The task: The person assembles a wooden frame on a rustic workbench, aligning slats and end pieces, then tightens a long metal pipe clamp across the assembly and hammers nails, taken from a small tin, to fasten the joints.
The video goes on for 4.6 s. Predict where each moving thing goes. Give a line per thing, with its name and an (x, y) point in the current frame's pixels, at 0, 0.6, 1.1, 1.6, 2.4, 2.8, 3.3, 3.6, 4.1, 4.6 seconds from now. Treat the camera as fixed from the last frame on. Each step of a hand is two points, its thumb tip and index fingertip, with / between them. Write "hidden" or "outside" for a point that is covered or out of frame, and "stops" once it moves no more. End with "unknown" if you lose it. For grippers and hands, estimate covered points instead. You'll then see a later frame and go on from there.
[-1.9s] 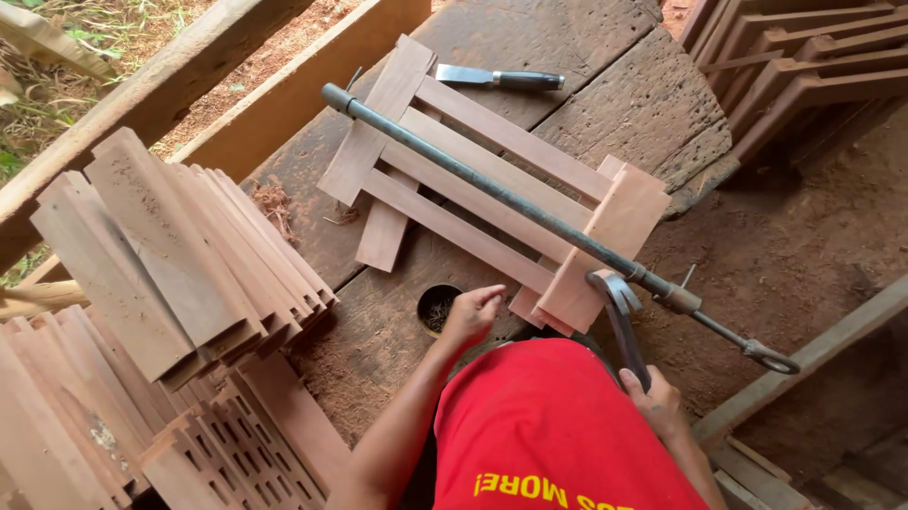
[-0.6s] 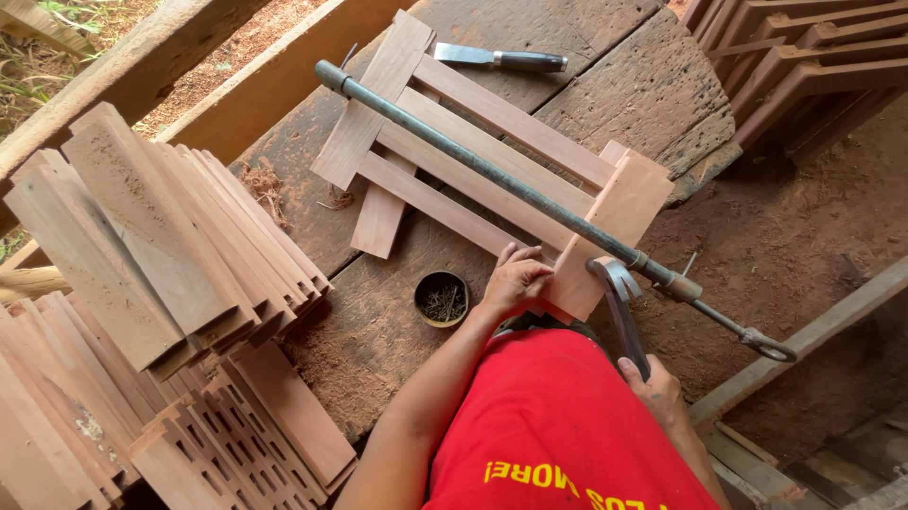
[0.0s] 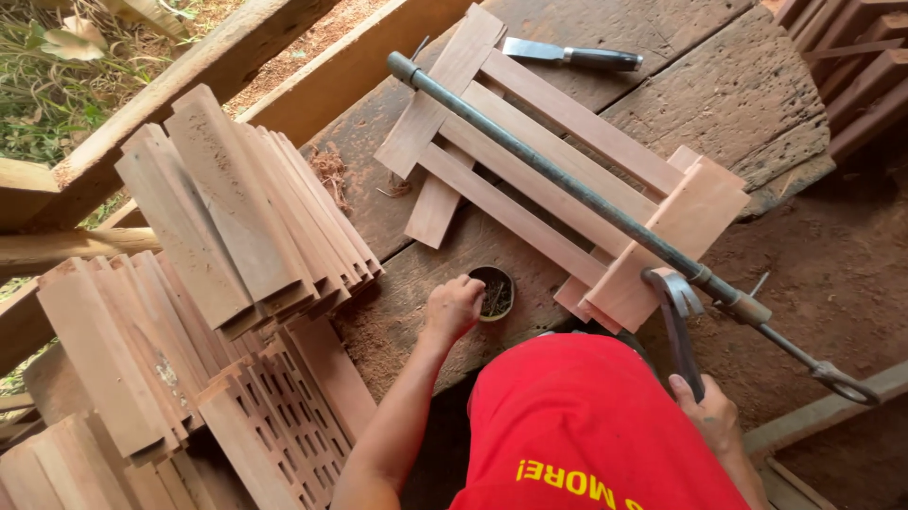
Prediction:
claw hammer with black handle: (680, 334) (674, 334) (674, 333) (677, 333) (676, 341) (677, 340) (677, 339) (669, 337) (662, 343) (658, 346)
left hand: (479, 290)/(476, 289) (483, 296)/(481, 285) (482, 294)/(479, 295) (490, 280)/(490, 280) (596, 286)/(602, 284) (598, 287)/(602, 283) (598, 289)/(602, 286) (602, 292)/(605, 287) (602, 293)/(608, 287) (572, 273)/(576, 256)
right hand: (675, 380)/(684, 400) (670, 380)/(677, 399) (671, 378)/(677, 397) (673, 380)/(679, 398) (672, 389)/(678, 401) (673, 387)/(679, 400) (669, 389)/(681, 379) (668, 382)/(676, 377) stops

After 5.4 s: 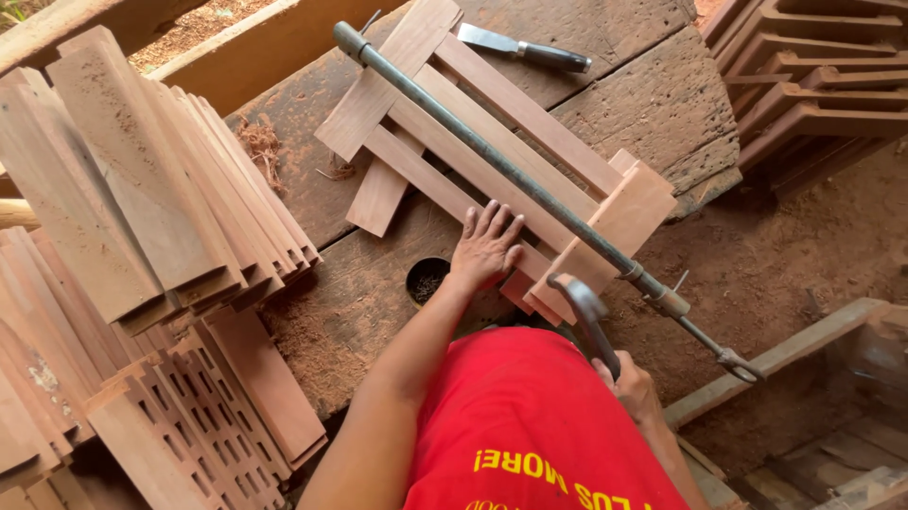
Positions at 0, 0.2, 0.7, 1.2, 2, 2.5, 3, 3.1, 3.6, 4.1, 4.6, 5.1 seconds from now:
claw hammer with black handle: (594, 330) (613, 335) (594, 326) (607, 320) (587, 330) (591, 327) (580, 293) (579, 292) (569, 307) (521, 306) (511, 302) (520, 279)
short flat wooden plank: (383, 187) (383, 187) (383, 187) (383, 187) (383, 187) (383, 187) (383, 187) (383, 187) (383, 187) (383, 187) (373, 194) (364, 173)
left hand: (519, 245)/(517, 215) (520, 244)/(517, 213) (520, 245)/(517, 213) (521, 245)/(519, 214) (520, 245)/(518, 215) (518, 246)/(515, 215) (523, 217)/(502, 181) (524, 217)/(502, 181) (520, 210)/(498, 173) (427, 305)/(415, 298) (390, 239)/(341, 211) (344, 213)/(319, 178)
right hand: (598, 368)/(605, 367) (607, 374)/(617, 375) (596, 362)/(608, 364) (605, 358)/(612, 361) (594, 365)/(607, 375) (595, 362)/(606, 370) (580, 327)/(598, 332) (578, 327)/(597, 332) (583, 344)/(589, 341) (553, 335)/(557, 330) (562, 323)/(562, 315) (564, 298)/(568, 287)

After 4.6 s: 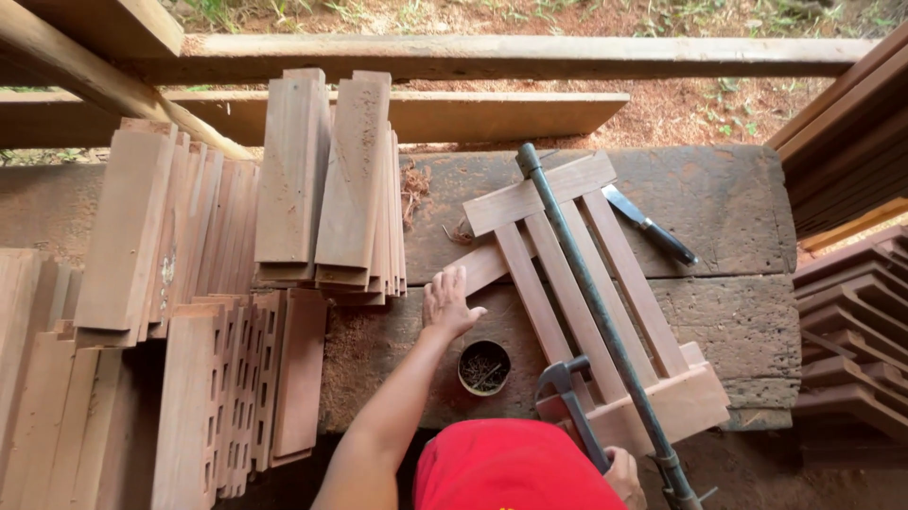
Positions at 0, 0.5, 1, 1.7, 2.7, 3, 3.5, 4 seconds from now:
claw hammer with black handle: (577, 418) (577, 403) (581, 389) (579, 381) (579, 381) (579, 381) (588, 411) (580, 413)
long metal pipe clamp: (606, 323) (606, 323) (606, 323) (605, 295) (601, 309) (604, 313) (604, 336) (604, 336)
short flat wooden plank: (482, 266) (485, 248) (496, 242) (498, 241) (519, 237) stops
wide wooden end board: (650, 414) (650, 414) (650, 414) (654, 396) (656, 407) (660, 413) (648, 412) (648, 412)
left hand: (482, 309)/(458, 266) (457, 268)/(454, 233) (474, 263)/(468, 227) (470, 272)/(455, 229) (476, 279)/(455, 242) (472, 359)/(472, 358) (469, 369)/(468, 371) (450, 337)/(451, 338)
right hand: (596, 465)/(599, 458) (596, 445)/(605, 437) (588, 430)/(607, 428) (596, 304)/(603, 313) (601, 324)/(619, 307) (619, 402)/(626, 388) (596, 451)/(615, 427) (589, 449)/(609, 426)

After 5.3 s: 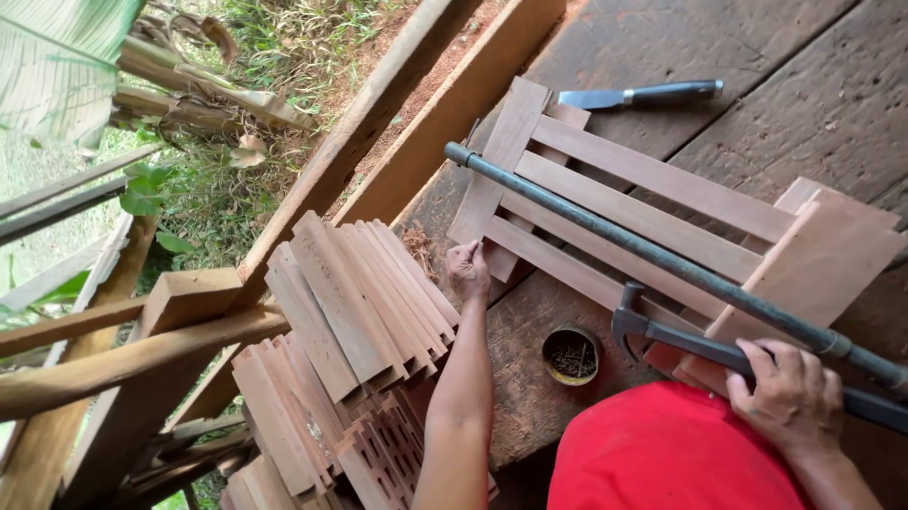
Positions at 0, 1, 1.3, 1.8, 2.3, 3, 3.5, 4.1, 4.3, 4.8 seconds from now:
claw hammer with black handle: (717, 353) (713, 345) (720, 353) (680, 335) (647, 321) (501, 247) (473, 242) (482, 244) (465, 231) (470, 237)
small metal nail: (478, 245) (477, 242) (470, 238) hidden hidden (482, 222) stops
left hand: (479, 246)/(478, 244) (477, 245)/(475, 242) (461, 238)/(461, 238) (473, 225)/(473, 218) (470, 227)/(476, 225) (471, 226)/(476, 223) (472, 230)/(476, 226) (478, 232)/(482, 226) (459, 238)/(435, 237) (477, 233)/(472, 236)

